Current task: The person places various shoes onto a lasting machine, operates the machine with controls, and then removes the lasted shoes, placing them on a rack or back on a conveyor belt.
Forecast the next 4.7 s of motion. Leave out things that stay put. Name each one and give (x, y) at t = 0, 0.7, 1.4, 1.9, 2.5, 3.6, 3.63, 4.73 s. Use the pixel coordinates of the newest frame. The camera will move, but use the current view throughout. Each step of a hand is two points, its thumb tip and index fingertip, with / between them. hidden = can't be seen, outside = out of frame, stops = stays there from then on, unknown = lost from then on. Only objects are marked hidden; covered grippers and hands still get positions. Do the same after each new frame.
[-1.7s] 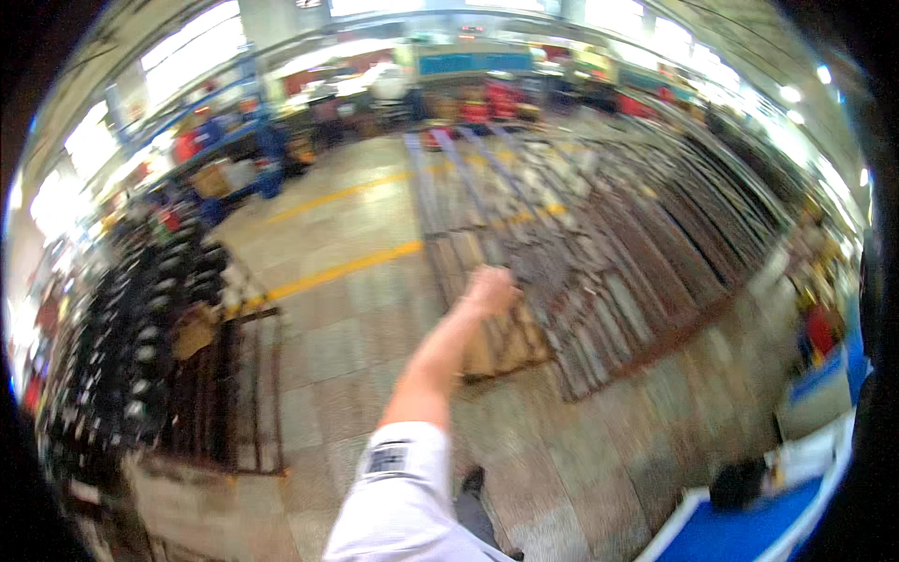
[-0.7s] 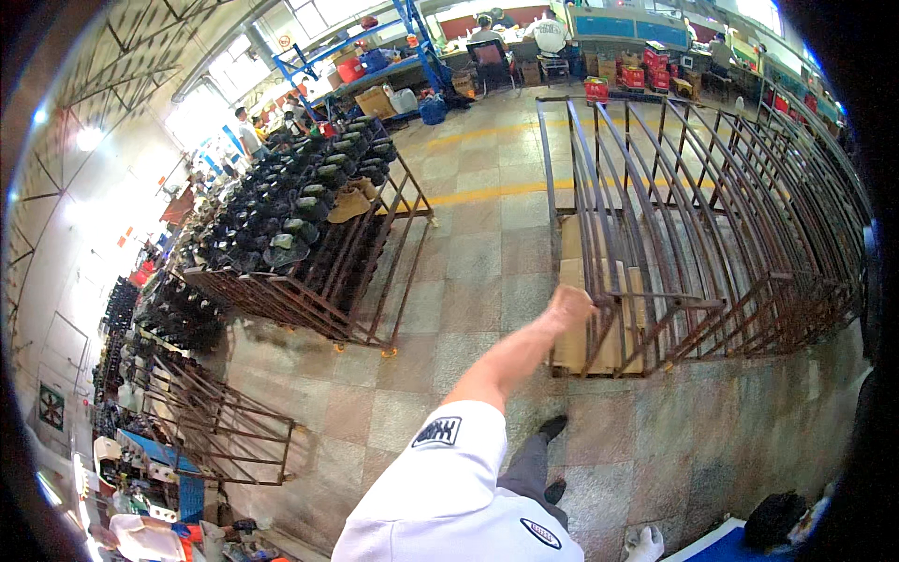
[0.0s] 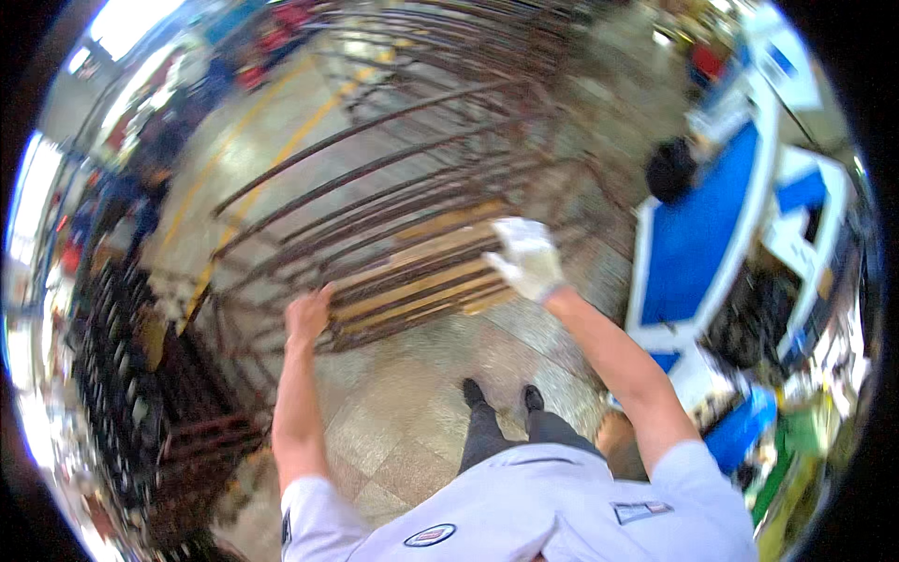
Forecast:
brown metal rack with cardboard base: (400, 239) (472, 346) (465, 360) (466, 352) stops
beige sneaker: hidden hidden outside outside outside (769, 482) (766, 468) (710, 325)
beige sneaker: hidden hidden outside outside outside (712, 466) (707, 451) (651, 330)
left hand: (344, 292)/(343, 292) (421, 445)/(414, 465) (466, 442)/(456, 432) (650, 511)/(654, 502) outside (714, 445)/(699, 441) (710, 427)/(691, 424) (582, 359)/(561, 360)
right hand: (507, 258)/(517, 231) (579, 369)/(586, 355) (628, 511)/(641, 494) outside outside (752, 487)/(761, 453) (752, 467)/(760, 432) (661, 345)/(676, 302)

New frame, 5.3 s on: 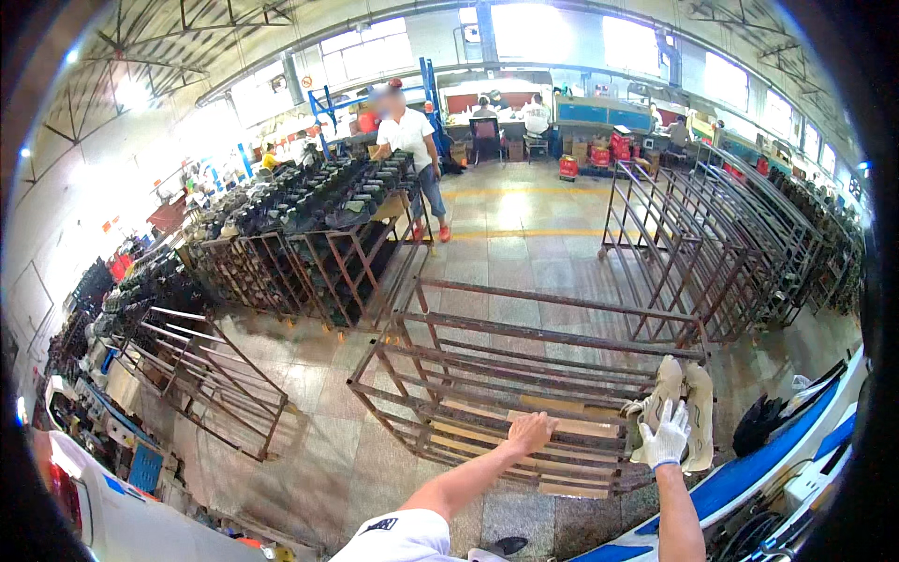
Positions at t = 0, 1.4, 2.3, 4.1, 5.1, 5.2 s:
left hand: (558, 421)/(542, 423) (558, 424)/(545, 427) (559, 425)/(548, 423) (530, 408)/(529, 395) unknown
right hand: (648, 425)/(680, 396) (799, 401)/(816, 395) (692, 407)/(726, 398) (682, 524)/(714, 512) unknown

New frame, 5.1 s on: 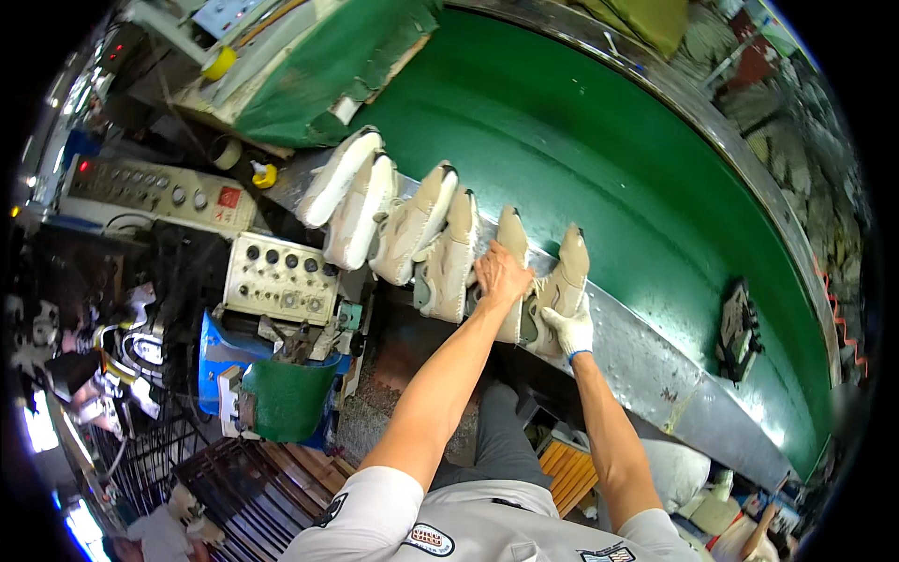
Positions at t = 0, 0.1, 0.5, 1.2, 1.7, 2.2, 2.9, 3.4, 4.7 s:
beige sneaker: (562, 288) (549, 290) (462, 362) outside (211, 541) (208, 534) stops
beige sneaker: (507, 270) (492, 291) (289, 494) outside outside outside hidden hidden (225, 559)
beige sneaker: (451, 257) (451, 257) (451, 257) hidden hidden hidden (461, 258) (512, 267) outside
beige sneaker: (416, 225) (416, 225) (416, 225) hidden hidden hidden (428, 225) (438, 256) outside
left hand: (527, 273)/(495, 248) (524, 282)/(505, 273) (340, 453)/(326, 437) outside (222, 549)/(232, 552) (220, 555)/(220, 556) (423, 254)/(392, 216) (445, 260)/(425, 237) outside
right hand: (543, 311)/(566, 288) (545, 313)/(559, 290) (499, 393)/(482, 351) outside/(216, 548) (217, 536)/(202, 524) (219, 543)/(195, 529) (433, 286)/(475, 277) (503, 313)/(541, 276) outside

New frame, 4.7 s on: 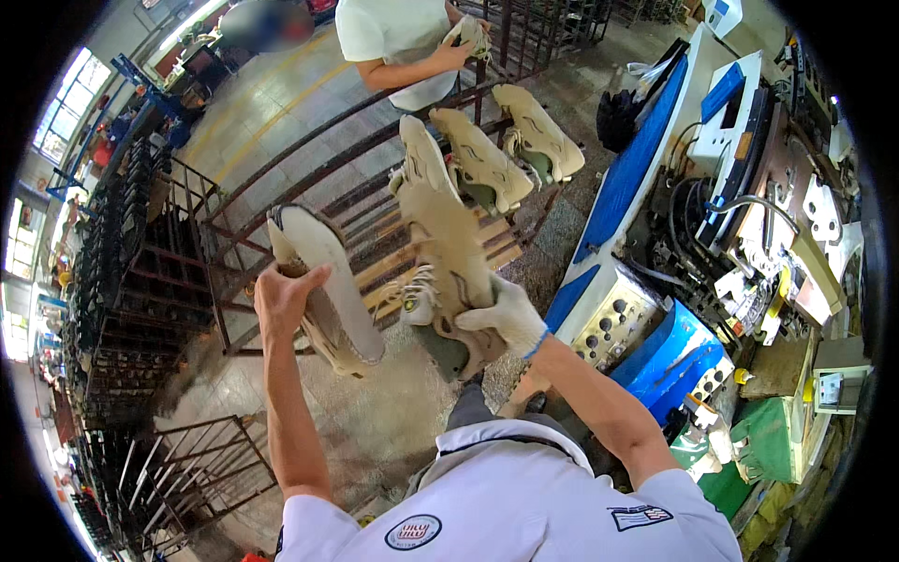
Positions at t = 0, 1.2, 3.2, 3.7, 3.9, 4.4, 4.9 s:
beige sneaker: (447, 267) (309, 215) stops
beige sneaker: (326, 288) (335, 240) (266, 261) stops
beige sneaker: hidden hidden (712, 481) (587, 319) (418, 257) (297, 239) (266, 245)
beige sneaker: hidden hidden (762, 433) (339, 357) (224, 328) (239, 285) (224, 292)
left hand: (323, 269)/(304, 272) (322, 210)/(304, 215) (766, 454)/(766, 420) (343, 345)/(324, 333) (226, 309)/(213, 319) (241, 269)/(220, 275) (221, 271)/(203, 281)
right hand: (458, 321)/(459, 273) (337, 268)/(336, 243) (710, 511)/(710, 480) (609, 363)/(595, 329) (423, 288)/(418, 254) (278, 250)/(290, 215) (278, 242)/(293, 182)

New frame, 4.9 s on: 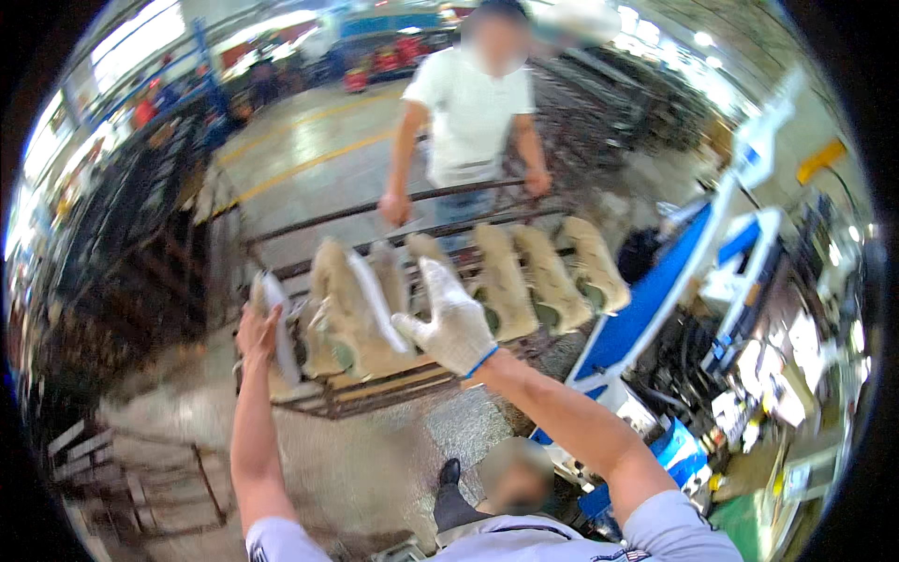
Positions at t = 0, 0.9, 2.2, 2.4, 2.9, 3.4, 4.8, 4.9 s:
beige sneaker: (357, 306) (370, 267) stops
beige sneaker: (275, 330) (635, 324) stops
tan suede boot: hidden (712, 557) (712, 557) (712, 557) (709, 557) (734, 554) (758, 462) (757, 460)
left hand: (276, 307)/(249, 307) (512, 526)/(508, 531) (686, 510)/(685, 509) (704, 502)/(705, 488) (695, 498)/(686, 498) (691, 504)/(680, 500) (720, 437)/(715, 420) (720, 436)/(714, 419)
right hand: (401, 315)/(431, 261) (569, 545)/(569, 542) outside outside (696, 551)/(689, 553) outside/(712, 555) (732, 459)/(725, 448) (732, 456)/(725, 446)

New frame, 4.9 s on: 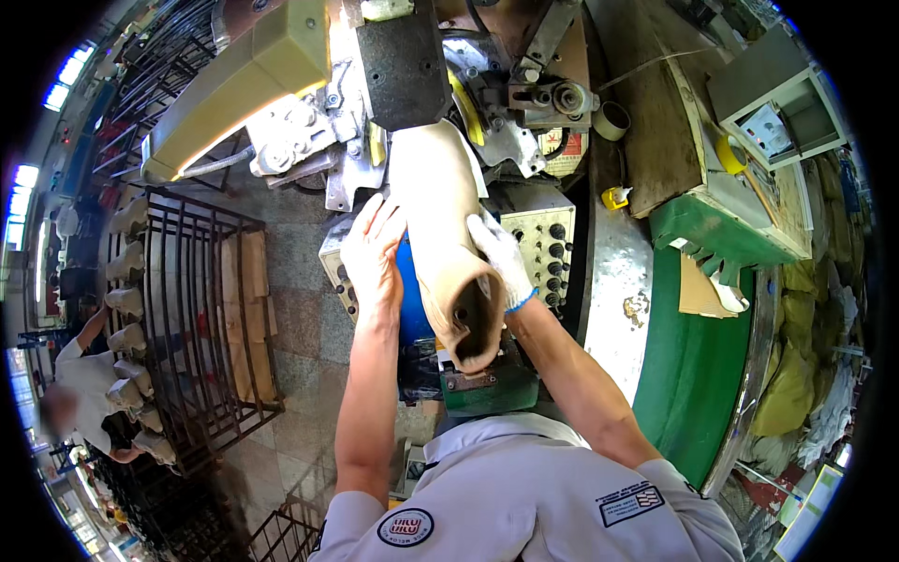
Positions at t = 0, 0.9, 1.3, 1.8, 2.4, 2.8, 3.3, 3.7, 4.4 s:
tan suede boot: (447, 242) (445, 231) (439, 232) (437, 236) (416, 277) (415, 297) (458, 265) (445, 263) (447, 373)
left hand: (398, 221)/(383, 200) (395, 235)/(432, 232) (403, 231)/(442, 234) (404, 237)/(447, 240) (417, 284)/(413, 266) (498, 301)/(424, 267) (461, 277)/(427, 259) (482, 272)/(451, 244) (457, 331)/(456, 299)
right hand: (472, 219)/(459, 205) (464, 207)/(469, 182) (470, 207)/(463, 201) (470, 221)/(466, 219) (550, 287)/(551, 261) (573, 321)/(563, 294) (473, 509)/(436, 497) unknown

